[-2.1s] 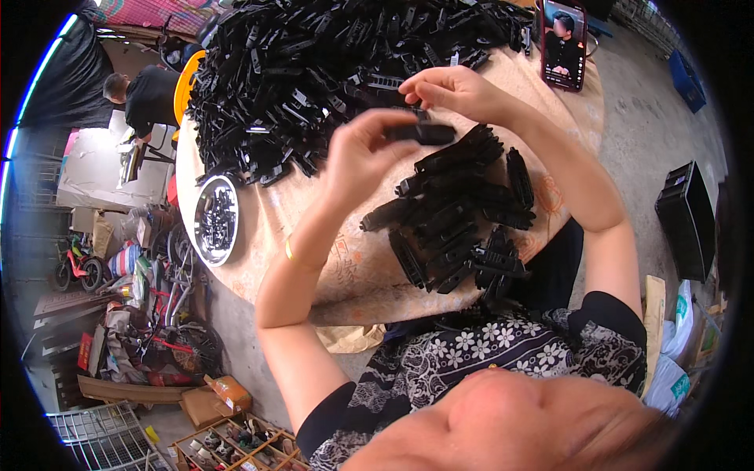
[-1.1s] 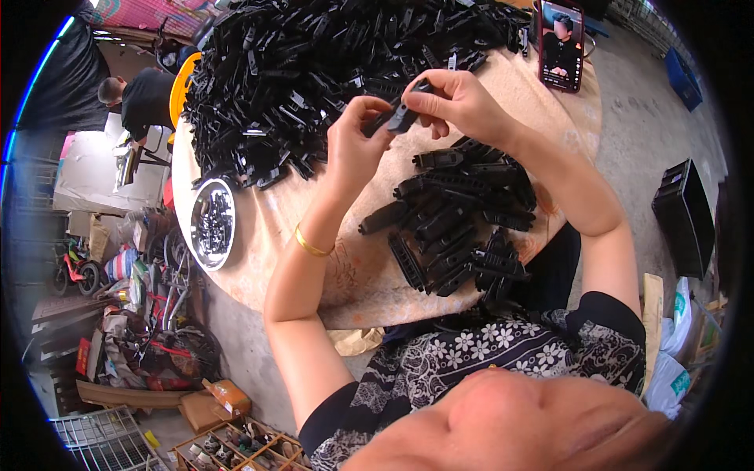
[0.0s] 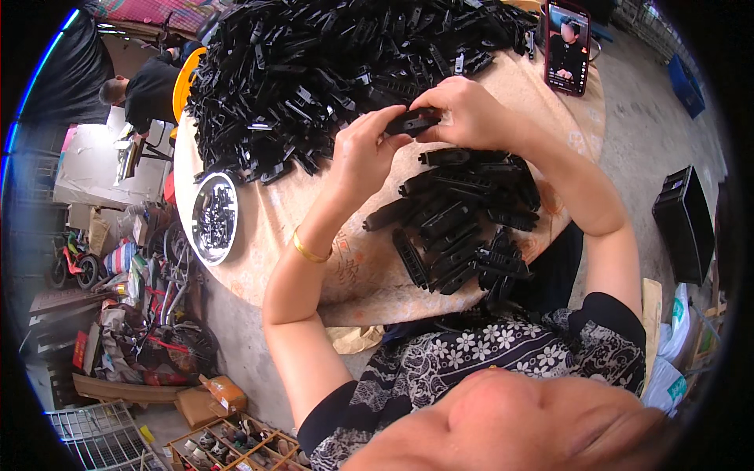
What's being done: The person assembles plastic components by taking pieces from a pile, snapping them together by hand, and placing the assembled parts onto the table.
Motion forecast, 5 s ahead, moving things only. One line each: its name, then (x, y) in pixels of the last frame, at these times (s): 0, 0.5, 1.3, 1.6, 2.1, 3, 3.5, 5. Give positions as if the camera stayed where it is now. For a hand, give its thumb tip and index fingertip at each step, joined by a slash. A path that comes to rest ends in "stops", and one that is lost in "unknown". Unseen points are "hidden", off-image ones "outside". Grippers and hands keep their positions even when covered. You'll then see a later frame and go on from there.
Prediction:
long black plastic piece: (410, 122) (407, 134) (442, 151) (442, 151) (442, 151) hidden hidden hidden
long black plastic piece: hidden hidden hidden (396, 101) (341, 93) (400, 137) (405, 140) hidden
short black plastic piece: hidden hidden (421, 106) (424, 112) (405, 96) (411, 131) (418, 135) hidden
left hand: (404, 137)/(401, 104) (403, 148)/(397, 120) (398, 95)/(406, 76) (392, 109)/(395, 95) (331, 76)/(337, 71) (382, 121)/(402, 125) (407, 157)/(398, 128) (386, 103)/(363, 106)
right hand: (424, 140)/(418, 109) (422, 147)/(418, 123) (428, 118)/(424, 92) (435, 122)/(430, 101) (420, 102)/(403, 90) (424, 140)/(402, 121) (427, 153)/(410, 123) (417, 120)/(405, 108)

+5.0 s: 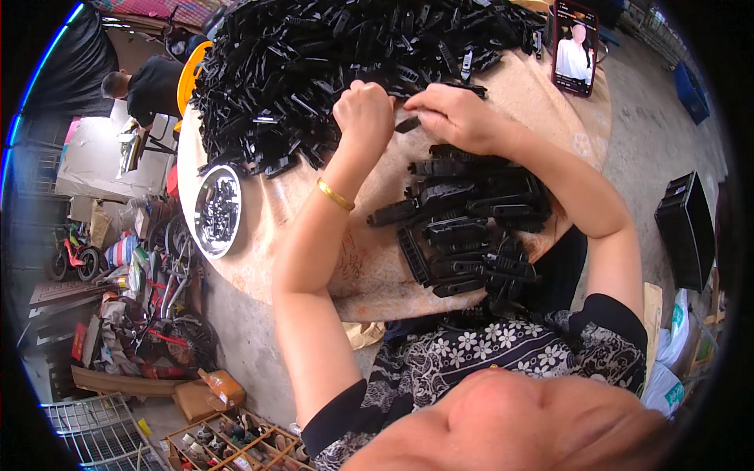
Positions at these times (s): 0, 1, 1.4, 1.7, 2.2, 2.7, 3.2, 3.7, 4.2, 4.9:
long black plastic piece: (389, 101) (400, 117) (411, 125) hidden hidden hidden hidden hidden hidden hidden
short black plastic piece: (409, 124) (419, 112) (427, 121) hidden hidden hidden hidden hidden hidden hidden
long black plastic piece: hidden hidden hidden hidden (385, 97) (384, 106) (405, 114) (410, 116) hidden hidden
short black plastic piece: hidden hidden hidden (413, 113) (420, 114) (418, 89) (423, 110) (427, 113) hidden hidden
short black plastic piece: hidden hidden hidden hidden hidden hidden hidden hidden (463, 81) (427, 94)
left hand: (392, 99)/(370, 102) (404, 131)/(389, 100) (408, 137)/(404, 110) (452, 196)/(455, 166) (376, 108)/(380, 86) (398, 111)/(397, 97) (397, 110)/(400, 97) (409, 130)/(403, 105) (431, 131)/(435, 122) (373, 85)/(377, 69)
right hand: (424, 116)/(412, 105) (417, 128)/(408, 89) (432, 141)/(424, 113) (427, 110)/(420, 96) (428, 127)/(413, 102) (420, 104)/(411, 74) (415, 121)/(410, 93) (426, 136)/(423, 114) (459, 83)/(456, 69) (428, 102)/(416, 87)

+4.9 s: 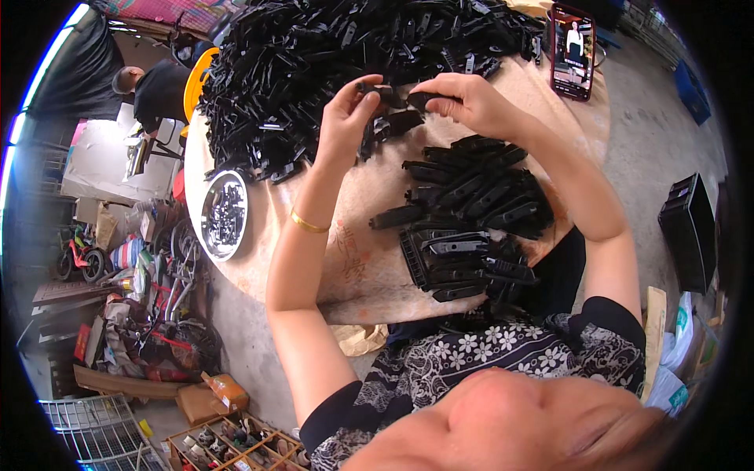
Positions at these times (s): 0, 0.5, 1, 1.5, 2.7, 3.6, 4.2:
long black plastic piece: (379, 93) (404, 137) (413, 120) (435, 147) hidden hidden hidden
short black plastic piece: (429, 101) (428, 131) (429, 116) (448, 146) hidden hidden hidden
short black plastic piece: hidden hidden hidden hidden (416, 106) (425, 129) hidden
left hand: (377, 93)/(380, 76) (396, 109)/(404, 120) (413, 133)/(403, 108) (431, 163)/(431, 135) (387, 111)/(402, 111) (405, 140)/(400, 112) (439, 193)/(445, 164)
right hand: (430, 109)/(418, 94) (429, 148)/(411, 124) (428, 122)/(416, 81) (436, 113)/(422, 106) (425, 111)/(415, 94) (426, 143)/(404, 92) (452, 84)/(435, 71)

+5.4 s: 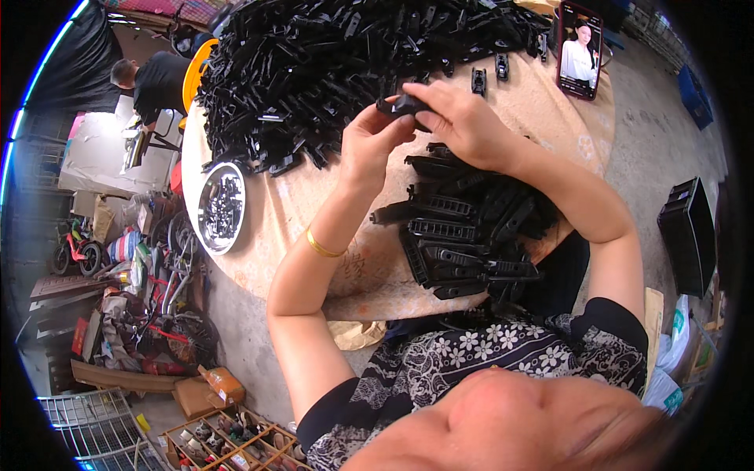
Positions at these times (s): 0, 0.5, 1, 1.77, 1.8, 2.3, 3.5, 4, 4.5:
long black plastic piece: (389, 108) (398, 117) (411, 118) hidden hidden hidden hidden hidden hidden
short black plastic piece: (411, 106) (417, 120) (430, 117) hidden hidden hidden hidden hidden hidden
long black plastic piece: hidden hidden hidden hidden hidden (402, 71) (396, 138) (413, 147) (417, 142)
short black plastic piece: hidden hidden hidden (423, 115) (423, 114) (440, 70) (414, 129) (428, 144) (429, 137)
left hand: (407, 118)/(404, 103) (408, 118)/(404, 100) (416, 127)/(407, 103) (403, 64)/(410, 53) (410, 57)/(418, 49) (387, 60)/(389, 58) (381, 120)/(404, 120) (414, 157)/(405, 125) (426, 155)/(418, 133)
right hand: (420, 117)/(410, 85) (422, 129)/(406, 102) (428, 138)/(425, 115) (440, 117)/(426, 101) (439, 120)/(425, 103) (435, 83)/(429, 57) (430, 135)/(412, 117) (432, 164)/(414, 124) (439, 142)/(429, 123)

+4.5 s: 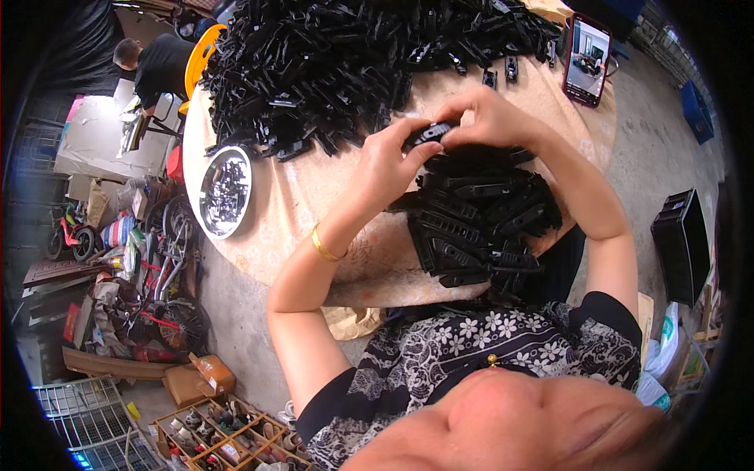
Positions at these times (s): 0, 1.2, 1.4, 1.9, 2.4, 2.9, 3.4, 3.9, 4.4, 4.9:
long black plastic piece: hidden (410, 118) (408, 122) (412, 118) (421, 119) (469, 149) hidden hidden hidden hidden
short black plastic piece: hidden (459, 79) (426, 112) (428, 117) (437, 119) (481, 145) hidden hidden hidden hidden
long black plastic piece: hidden hidden hidden hidden hidden hidden hidden hidden (429, 73) (405, 94)
short black plastic piece: hidden hidden hidden hidden hidden hidden (459, 64) (444, 108) (456, 71) (431, 89)
left hand: (435, 148)/(428, 126) (412, 112)/(414, 105) (410, 119)/(406, 104) (397, 111)/(402, 100) (417, 129)/(407, 109) (448, 166)/(449, 145) (408, 96)/(390, 89) (411, 94)/(429, 80) (427, 82)/(434, 61) (397, 80)/(410, 79)
right hand: (447, 136)/(438, 118) (466, 89)/(449, 68) (433, 106)/(412, 97) (432, 113)/(417, 103) (438, 145)/(428, 112) (463, 59)/(467, 42) (453, 75)/(451, 49) (448, 120)/(437, 100) (463, 71)/(449, 51) (433, 101)/(428, 78)

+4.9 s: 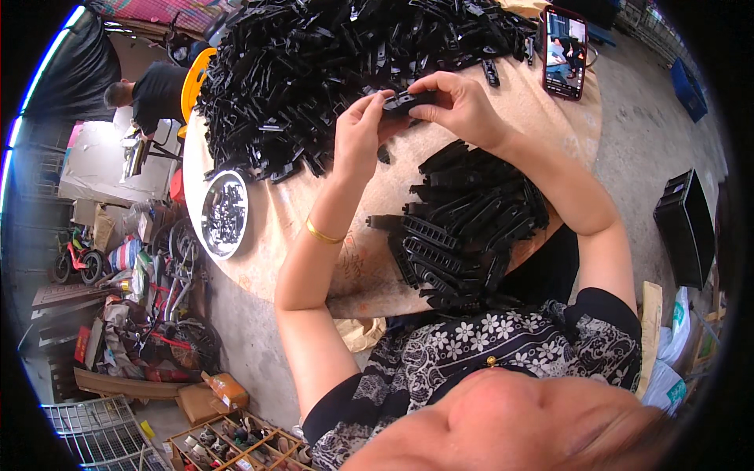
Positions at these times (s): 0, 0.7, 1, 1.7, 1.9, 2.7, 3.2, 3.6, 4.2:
long black plastic piece: (389, 108) (407, 119) (404, 128) hidden hidden hidden hidden hidden hidden
short black plastic piece: (412, 101) (421, 116) (419, 123) hidden hidden hidden hidden hidden hidden
bunch of black plastic assemblies: (464, 220) (464, 220) (464, 220) (482, 259) (483, 270) hidden hidden hidden hidden
left hand: (379, 96)/(392, 93) (411, 131)/(405, 104) (405, 142)/(399, 119) (461, 263)/(448, 214) (471, 287)/(468, 243) (471, 325)/(494, 306) (484, 294)/(505, 266) (460, 323)/(474, 311) (328, 107)/(300, 100)
right hand: (415, 113)/(409, 91) (425, 137)/(412, 105) (423, 132)/(416, 111) (482, 230)/(463, 194) (497, 257)/(482, 218) (480, 96)/(478, 72) (405, 104)/(416, 73) outside (410, 39)/(417, 24)

